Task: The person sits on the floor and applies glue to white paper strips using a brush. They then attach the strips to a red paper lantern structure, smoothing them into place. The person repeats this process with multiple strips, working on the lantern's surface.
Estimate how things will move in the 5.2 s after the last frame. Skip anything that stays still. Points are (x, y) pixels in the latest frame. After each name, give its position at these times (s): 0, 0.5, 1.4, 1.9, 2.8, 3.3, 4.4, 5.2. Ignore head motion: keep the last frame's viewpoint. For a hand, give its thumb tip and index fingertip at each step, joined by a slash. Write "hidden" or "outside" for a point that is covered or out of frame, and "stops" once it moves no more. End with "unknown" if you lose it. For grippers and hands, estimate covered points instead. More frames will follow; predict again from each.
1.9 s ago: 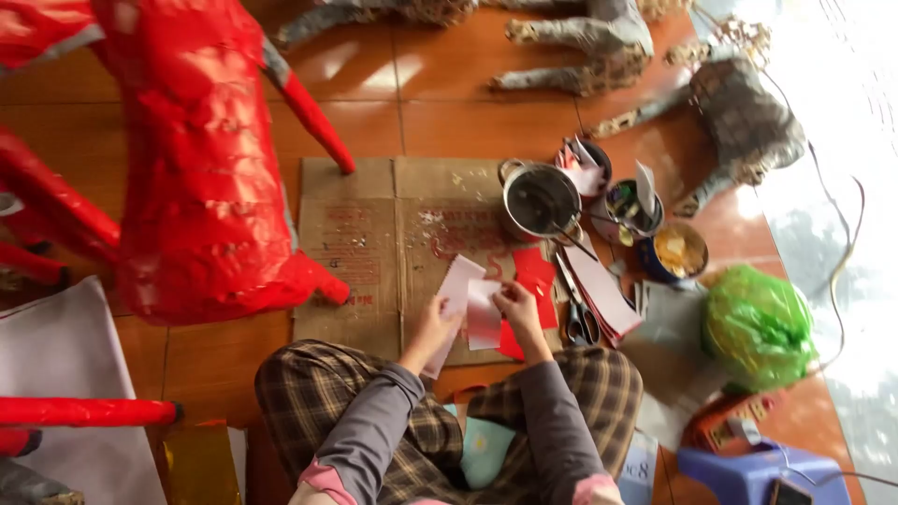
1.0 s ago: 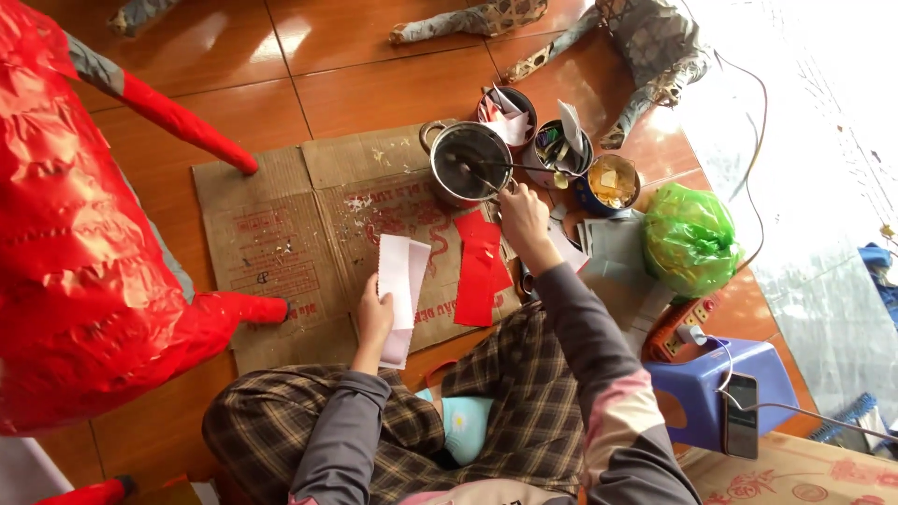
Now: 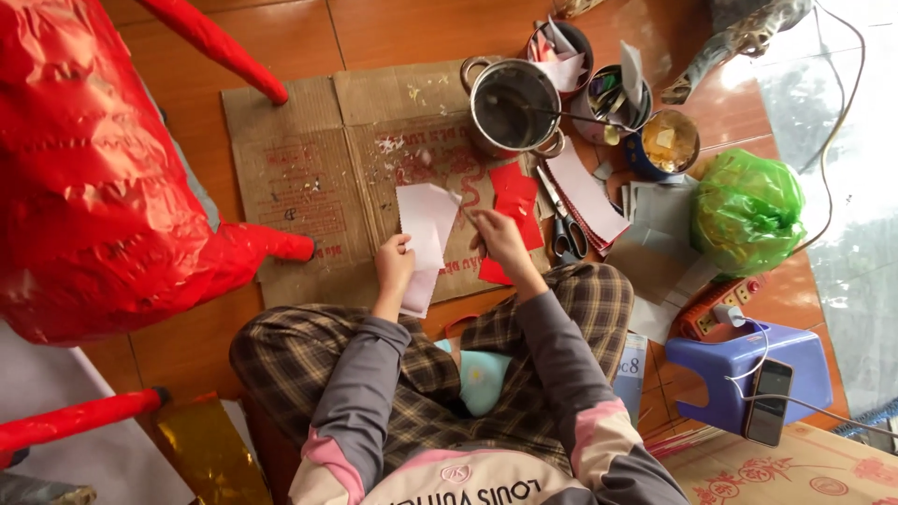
red paper horse lantern with gold muzzle: (84, 175) (84, 175) (84, 175) (84, 175) (54, 115) (121, 149) (174, 232) (174, 232)
thin glue brush: (464, 209) (419, 211) (455, 277) (420, 214) (527, 160) stops
red paper strip with white back: (418, 227) (421, 233) (417, 226) (417, 233) (429, 230) (426, 231) (401, 364) hidden
left hand: (410, 252)/(408, 237) (401, 258)/(411, 247) (402, 258)/(413, 248) (444, 302)/(421, 272) (424, 264)/(422, 265) (433, 274)/(427, 273) (349, 435)/(340, 432) unknown
right hand: (475, 216)/(470, 213) (447, 250)/(435, 226) (490, 316)/(475, 292) (446, 248)/(436, 229) (285, 296)/(250, 221) (303, 283)/(300, 265) (439, 316)/(438, 316) unknown

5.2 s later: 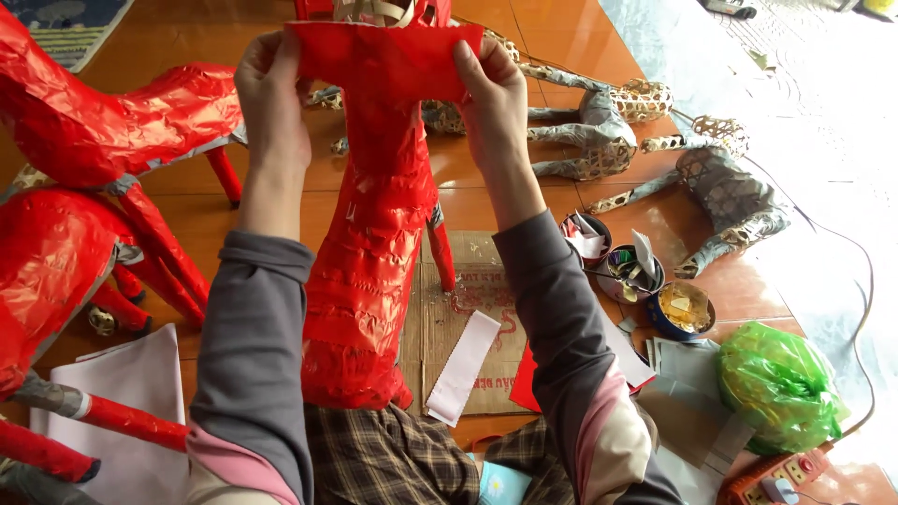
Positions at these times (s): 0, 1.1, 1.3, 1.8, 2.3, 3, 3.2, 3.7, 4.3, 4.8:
red paper horse lantern with gold muzzle: (376, 231) (387, 215) (388, 211) (383, 215) (388, 212) (378, 210) (377, 213) (392, 238) (377, 232) (488, 173)
left hand: (293, 33)/(301, 43) (328, 16)/(344, 43) (327, 19)/(342, 43) (327, 55)/(329, 35) (321, 36)/(383, 28) (320, 54)/(382, 51) (311, 64)/(375, 61) (443, 211)/(431, 199) (447, 213)/(436, 205) (520, 269)/(508, 268)
right hand: (460, 50)/(463, 64) (450, 52)/(440, 73) (444, 49)/(441, 76) (450, 71)/(450, 69) (456, 16)/(479, 7) (424, 119)/(432, 78) (430, 153)/(432, 119) (498, 347)/(491, 338) (515, 383)/(512, 376) (514, 265)/(511, 249)

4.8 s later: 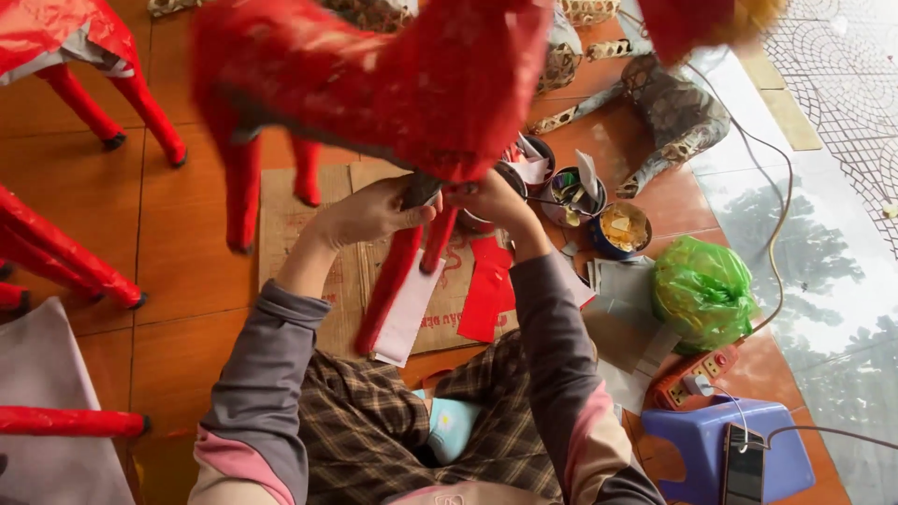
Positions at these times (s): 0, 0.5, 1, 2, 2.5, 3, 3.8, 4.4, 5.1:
red paper horse lantern with gold muzzle: (393, 91) (375, 107) (400, 100) (415, 38) stops
thin glue brush: (495, 221) (495, 221) (494, 214) (492, 203) (480, 224) (519, 233) (432, 300) (469, 361) (440, 287)
left hand: (445, 214)/(434, 211) (360, 191)/(339, 169) (369, 224)/(350, 200) (401, 326)/(380, 313) (396, 323)/(388, 317) (410, 316)/(401, 313) (414, 334)/(410, 334) (417, 324)/(411, 322) (407, 351)/(421, 342)
right hand: (447, 202)/(443, 184) (410, 209)/(426, 184) (437, 226)/(448, 198) (504, 224)/(497, 213) (493, 250)/(492, 242) (526, 258)/(520, 250) (454, 332)/(443, 318) (494, 392)/(484, 379) (462, 322)/(453, 306)

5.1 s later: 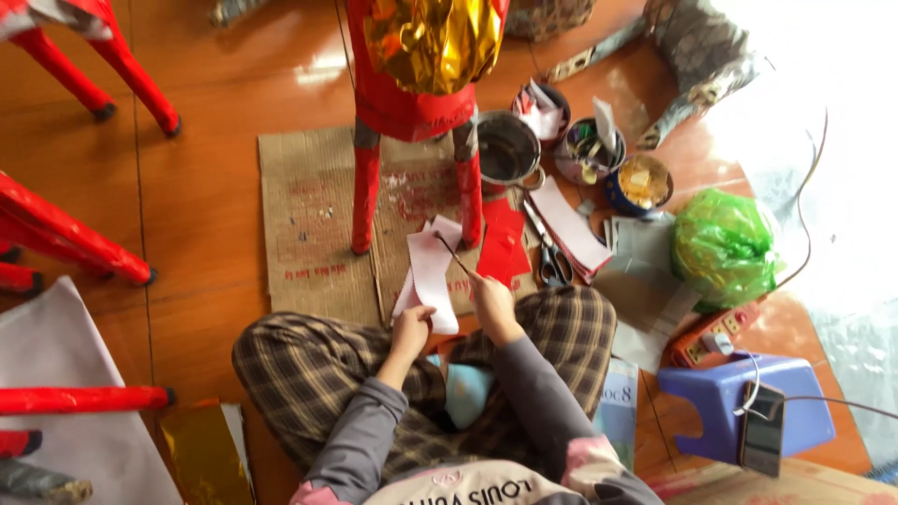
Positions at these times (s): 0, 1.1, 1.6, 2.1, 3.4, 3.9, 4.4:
red paper horse lantern with gold muzzle: (418, 77) (418, 77) (418, 77) (418, 77) (418, 77) outside outside
thin glue brush: (453, 254) hidden (510, 177) stops
red paper strip with white back: (431, 281) (454, 212) (354, 32) outside outside outside outside
left hand: (422, 319)/(435, 309) (425, 245)/(418, 224) outside outside outside outside outside
right hand: (477, 289)/(467, 273) (518, 207)/(517, 192) unknown

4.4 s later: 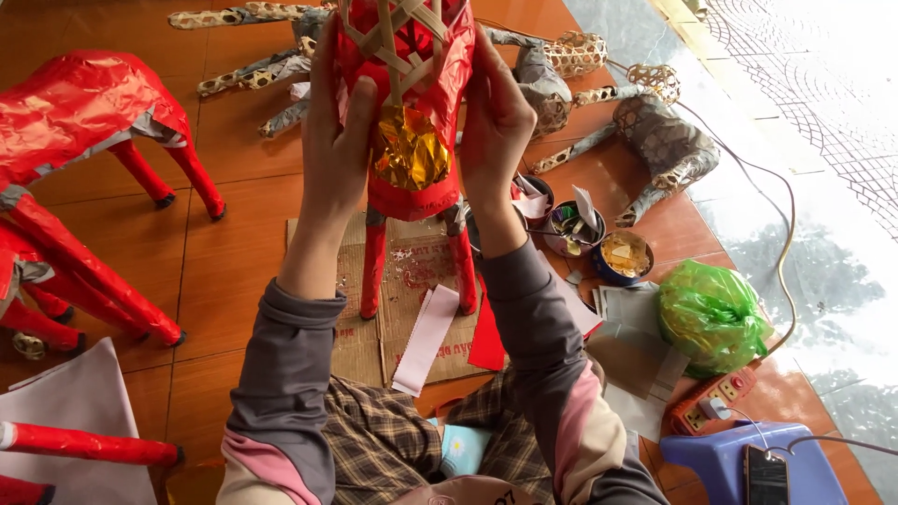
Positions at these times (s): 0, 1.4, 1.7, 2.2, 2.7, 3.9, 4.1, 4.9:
red paper horse lantern with gold muzzle: (410, 112) (404, 183) stops
thin glue brush: (493, 248) (493, 248) (493, 248) (493, 232) (485, 252) (426, 311) (413, 297) (428, 375)
left hand: (363, 81)/(331, 17) (300, 118)/(302, 72) (396, 321)/(392, 323) (417, 355)/(400, 345) (403, 349)/(402, 348) (406, 348)/(395, 346) (409, 348)/(398, 346) (412, 345)/(404, 354)

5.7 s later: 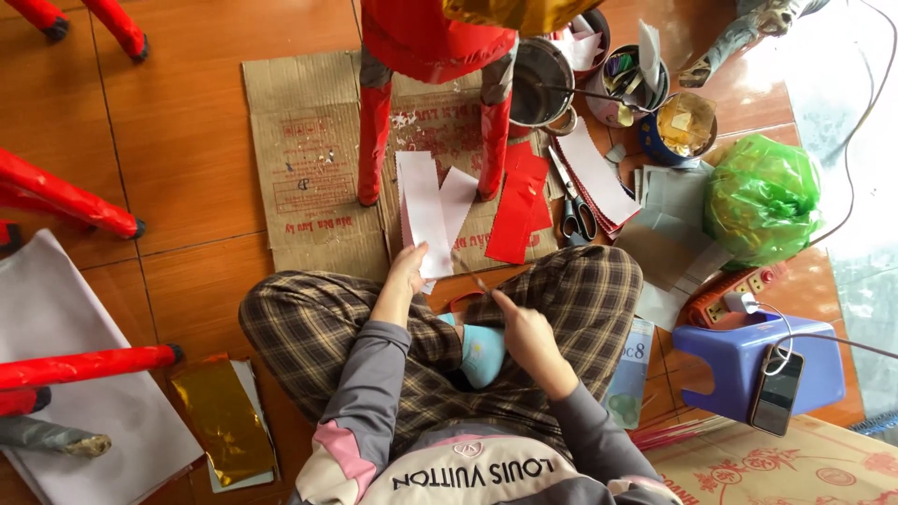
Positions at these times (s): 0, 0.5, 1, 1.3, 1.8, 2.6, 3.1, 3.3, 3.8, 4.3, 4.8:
red paper horse lantern with gold muzzle: (438, 42) (438, 42) (438, 42) (438, 42) (438, 42) (438, 42) (438, 42) (438, 42) (438, 42) (438, 42) outside
thin glue brush: (484, 288) (432, 200) (426, 196) (485, 202) (542, 98) (585, 138) (641, 190) stops
red paper strip with white back: (424, 213) (429, 230) (424, 222) (433, 220) (450, 206) (515, 208) outside outside hidden hidden hidden
left hand: (425, 243)/(421, 246) (438, 258)/(434, 255) (437, 250)/(431, 256) (444, 246)/(443, 247) (424, 189)/(429, 191) (445, 225)/(419, 194) unknown
right hand: (512, 321)/(495, 293) (458, 238)/(444, 214) (451, 232)/(437, 212) (494, 227)/(483, 207) (553, 132)/(539, 112) (638, 184)/(638, 177) unknown

